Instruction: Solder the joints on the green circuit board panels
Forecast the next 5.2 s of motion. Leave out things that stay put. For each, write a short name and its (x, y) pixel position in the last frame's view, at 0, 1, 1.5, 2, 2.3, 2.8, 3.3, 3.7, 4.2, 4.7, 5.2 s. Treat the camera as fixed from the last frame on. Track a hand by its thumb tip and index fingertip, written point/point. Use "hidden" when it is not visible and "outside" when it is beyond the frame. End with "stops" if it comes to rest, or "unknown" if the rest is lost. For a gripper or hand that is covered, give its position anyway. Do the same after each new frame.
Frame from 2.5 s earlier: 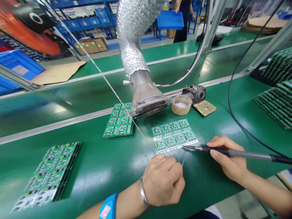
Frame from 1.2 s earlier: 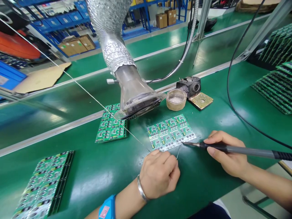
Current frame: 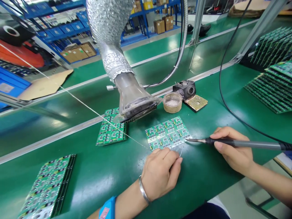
soldering iron: (235, 144) (234, 144) (238, 143) (240, 144) (243, 143) (241, 144) (247, 145) (232, 146) (206, 137) (184, 168) (186, 147)
solder wire: (91, 110) (101, 113) (103, 111) (104, 112) (107, 107) (108, 107) (94, 105) (71, 137) (72, 125) (57, 118) (35, 125)
green circuit board panel: (168, 134) (168, 134) (168, 134) (168, 134) (168, 134) (168, 134) (171, 134) (175, 150) (172, 138) (169, 134) (169, 134)
left hand: (179, 160)/(178, 161) (181, 153)/(181, 154) (184, 150)/(184, 151) (185, 150)/(185, 148) (184, 148)/(186, 148) (185, 145)/(187, 144) (167, 146)/(163, 128) (160, 160)/(159, 158) (153, 158)/(154, 146) (162, 169)/(164, 171) (138, 160)/(137, 167)
right hand: (215, 141)/(214, 140) (210, 142)/(210, 140) (215, 141)/(215, 140) (216, 140)/(216, 139) (219, 140)/(219, 139) (216, 141)/(216, 140) (223, 138)/(224, 135) (212, 137)/(207, 131) (196, 143)/(192, 134) (172, 162)/(167, 163) (177, 142)/(167, 143)

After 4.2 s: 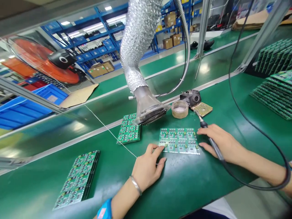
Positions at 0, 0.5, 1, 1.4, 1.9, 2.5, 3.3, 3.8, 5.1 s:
soldering iron: (210, 139) (189, 164) (191, 146) (195, 131) (193, 132) (193, 132) (193, 134) (204, 127) (202, 128)
solder wire: (104, 125) (98, 120) (85, 124) (104, 110) (110, 107) (111, 106) (111, 106) (118, 99) (121, 107)
left hand: (162, 158)/(163, 148) (170, 165)/(173, 167) (150, 156)/(149, 163) (151, 158)/(150, 166) (149, 156)/(148, 165) (152, 153)/(150, 163) (153, 152)/(151, 163) (165, 153)/(162, 163) (163, 150)/(162, 158)
right hand: (201, 145)/(197, 136) (180, 159)/(175, 159) (183, 143)/(175, 142) (185, 133)/(181, 131) (183, 136)/(178, 133) (184, 135)/(179, 134) (183, 137)/(178, 135) (196, 129)/(192, 127) (193, 131)/(190, 130)

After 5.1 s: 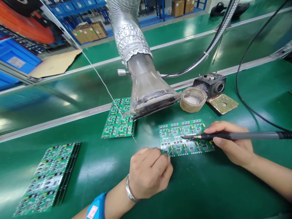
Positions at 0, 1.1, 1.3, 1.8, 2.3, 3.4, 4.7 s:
soldering iron: (230, 136) (235, 136) (243, 132) (247, 132) (247, 132) hidden (267, 130)
solder wire: (105, 86) (102, 90) (100, 86) (103, 98) (108, 107) (109, 96) (123, 108)
left hand: (168, 157)/(165, 168) (172, 151)/(168, 162) (175, 156)/(173, 165) (184, 151)/(180, 163) (187, 147)/(181, 158) (201, 151)/(203, 152) (203, 145)/(204, 144)
right hand: (214, 137)/(208, 134) (215, 138)/(210, 134) (226, 135)/(220, 129) (229, 134)/(224, 130) (228, 134)/(223, 130) unknown

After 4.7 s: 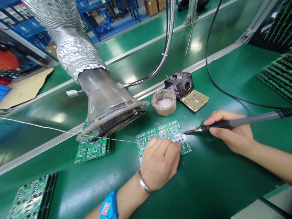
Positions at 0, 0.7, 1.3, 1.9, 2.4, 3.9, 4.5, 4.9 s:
soldering iron: (232, 123) (209, 199) (203, 185) (195, 174) (197, 172) (214, 165) (217, 165) (217, 165)
solder wire: (75, 134) (36, 159) (23, 163) (29, 138) (32, 135) (42, 125) (45, 126) (46, 125)
left hand: (178, 149)/(180, 148) (171, 212)/(175, 217) outside (126, 217)/outside (131, 212)/outside (150, 204)/outside (152, 198)/outside (154, 195)/(147, 216)
right hand: (208, 128)/(207, 126) (187, 188)/(178, 185) (180, 175)/(172, 170) (176, 171)/(173, 169) (177, 169)/(174, 169) (193, 162)/(190, 160) stops

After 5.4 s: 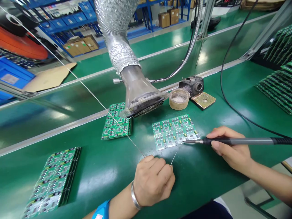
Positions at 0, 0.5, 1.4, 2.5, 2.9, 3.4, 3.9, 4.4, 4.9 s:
soldering iron: (230, 141) (234, 140) (236, 141) (250, 138) (248, 139) (249, 139) (250, 139) (257, 142) (215, 135)
solder wire: (97, 99) (99, 95) (102, 100) (105, 109) (109, 110) (112, 109) (111, 108) (102, 102) (78, 119)
left hand: (170, 165)/(165, 179) (181, 160)/(176, 171) (184, 155)/(179, 164) (191, 156)/(192, 154) (193, 154)/(193, 152) (193, 151)/(193, 149) (193, 149)/(193, 147) (179, 145)/(180, 145) (150, 152)/(156, 143)
right hand: (212, 141)/(209, 138) (215, 140)/(213, 138) (215, 140)/(213, 139) (229, 138)/(227, 136) (226, 138)/(224, 137) (226, 138)/(225, 136) (227, 137)/(226, 137) (235, 137)/(232, 133) (198, 142)/(199, 128)

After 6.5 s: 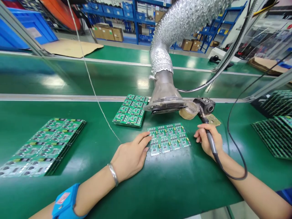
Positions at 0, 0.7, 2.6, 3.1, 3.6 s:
soldering iron: (209, 135) (207, 142) hidden hidden (207, 145)
solder wire: (95, 94) (98, 93) (65, 59) stops
left hand: (145, 147)/(150, 139) (145, 144)/(151, 139) (36, 161)/outside (53, 159)/outside (144, 121)/(124, 102)
right hand: (200, 130)/(198, 128) (194, 142)/(196, 136) unknown

